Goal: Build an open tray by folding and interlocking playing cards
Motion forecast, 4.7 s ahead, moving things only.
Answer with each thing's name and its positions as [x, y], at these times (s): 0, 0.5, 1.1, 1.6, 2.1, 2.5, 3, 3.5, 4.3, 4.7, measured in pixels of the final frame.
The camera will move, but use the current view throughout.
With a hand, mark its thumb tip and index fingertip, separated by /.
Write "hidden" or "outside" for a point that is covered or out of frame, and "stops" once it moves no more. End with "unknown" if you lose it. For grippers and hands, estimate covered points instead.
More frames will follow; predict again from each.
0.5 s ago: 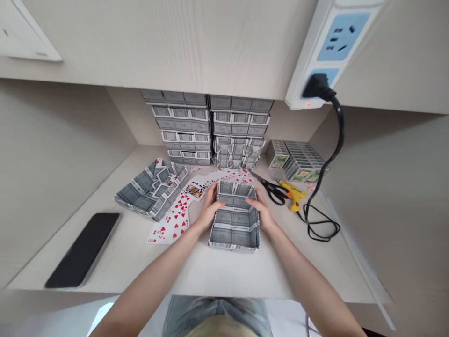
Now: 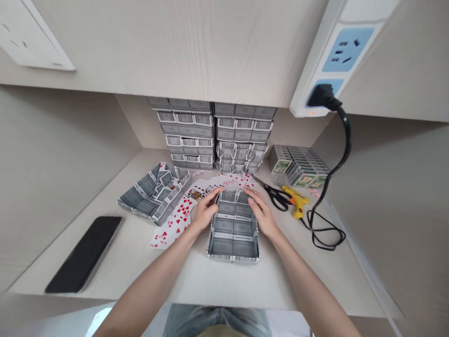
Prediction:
grey tray of woven playing cards: [234, 227] [236, 228] [238, 227] [236, 227] [235, 246] [242, 253] stops
face playing card: [196, 195] [196, 195] [196, 195] [201, 196] [207, 197] [211, 198] [242, 197] [242, 194] [243, 184] [243, 186]
black clubs playing card: [203, 191] [203, 191] [203, 191] [203, 191] [203, 191] [203, 191] [203, 191] [213, 192] [229, 190] [234, 185]
left hand: [217, 208]/[225, 192] [214, 194]/[220, 184] [218, 195]/[224, 187] [209, 199]/[207, 188] [213, 199]/[215, 195] [212, 196]/[212, 195] [236, 200]/[239, 204] [219, 194]/[219, 181] [235, 201]/[230, 182] [231, 194]/[225, 178]
right hand: [250, 202]/[245, 192] [264, 195]/[257, 184] [264, 202]/[260, 189] [269, 196]/[262, 191] [256, 202]/[247, 202] [253, 195]/[248, 201] [249, 189]/[244, 191] [243, 196]/[241, 191] [242, 187]/[240, 186] [239, 191]/[237, 188]

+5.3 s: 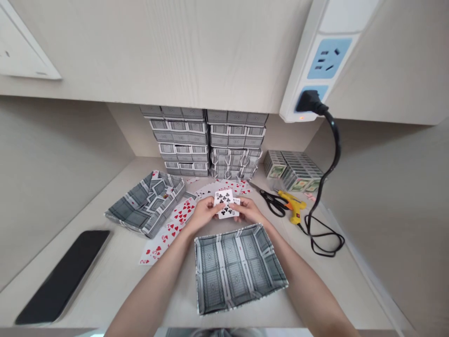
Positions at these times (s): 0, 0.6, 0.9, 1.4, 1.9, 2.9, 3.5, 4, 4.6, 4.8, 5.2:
black clubs playing card: [224, 204] [226, 204] [225, 202] [226, 202] [225, 202] [224, 204] [224, 203] [222, 201] [221, 196] [222, 193] [219, 192]

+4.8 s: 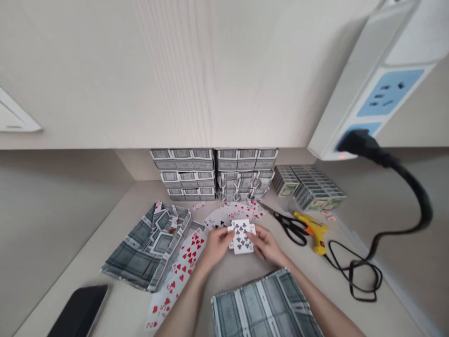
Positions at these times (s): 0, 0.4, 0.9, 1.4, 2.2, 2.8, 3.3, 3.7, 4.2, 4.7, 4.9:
face playing card: [252, 230] [250, 238] [254, 240] stops
black clubs playing card: [242, 236] [239, 244] [242, 246] stops
left hand: [236, 233]/[237, 242] [234, 240]/[234, 252] [237, 243]/[236, 251] [238, 242]/[232, 256] [239, 246]/[234, 256] [240, 246]/[234, 257] [235, 242]/[227, 256] [235, 243]/[231, 253] [235, 242]/[231, 253] [237, 250]/[235, 257] [243, 250]/[238, 253]
right hand: [249, 237]/[245, 236] [247, 242]/[243, 243] [250, 247]/[247, 246] [253, 247]/[250, 246] [252, 249]/[247, 244] [252, 246]/[247, 241] [250, 245]/[249, 245] [250, 245]/[250, 244] [248, 249]/[248, 245] stops

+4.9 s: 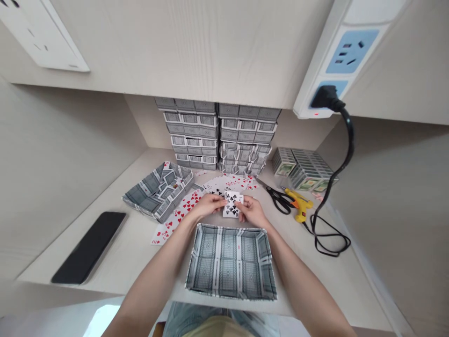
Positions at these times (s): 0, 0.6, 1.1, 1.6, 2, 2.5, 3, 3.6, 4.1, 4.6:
left hand: [230, 203]/[227, 208] [231, 205]/[224, 209] [226, 206]/[226, 207] [230, 206]/[222, 208] [227, 196]/[222, 204] [221, 192]/[216, 204] [225, 193]/[221, 204] [230, 201]/[224, 206] stops
right hand: [235, 204]/[236, 204] [234, 204]/[237, 205] [235, 205]/[238, 206] [235, 206]/[235, 205] [233, 208]/[235, 207] [230, 211]/[231, 215] [233, 206]/[235, 211] [238, 202]/[239, 206] [238, 201]/[238, 200] [240, 200]/[242, 206]

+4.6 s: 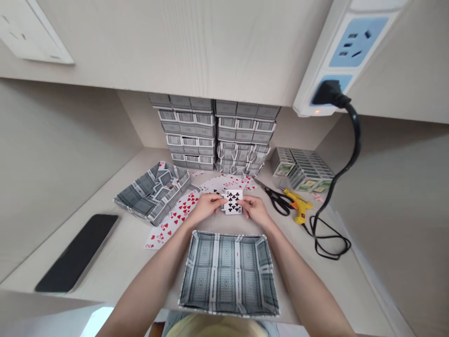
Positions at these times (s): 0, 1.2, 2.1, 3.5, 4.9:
face playing card: [237, 200] [240, 201] [240, 200] [235, 206] [235, 211]
black clubs playing card: [234, 201] [231, 202] [229, 201] [230, 207] [230, 211]
left hand: [228, 201]/[220, 209] [228, 203]/[223, 211] [227, 200]/[222, 207] [229, 208]/[222, 215] [229, 210]/[222, 218]
right hand: [237, 202]/[240, 207] [234, 205]/[238, 208] [240, 202]/[239, 207] [233, 208]/[236, 210] [237, 214]/[236, 216]

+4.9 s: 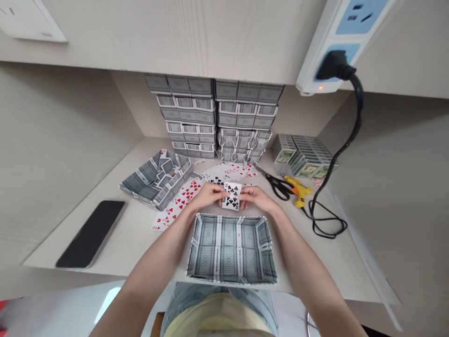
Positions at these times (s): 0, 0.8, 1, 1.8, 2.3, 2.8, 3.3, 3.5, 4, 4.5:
face playing card: [236, 196] [241, 188] stops
right hand: [238, 198]/[237, 200] [237, 192]/[238, 193] [235, 191]/[238, 193] [239, 191]/[241, 197] [240, 190]/[238, 193] stops

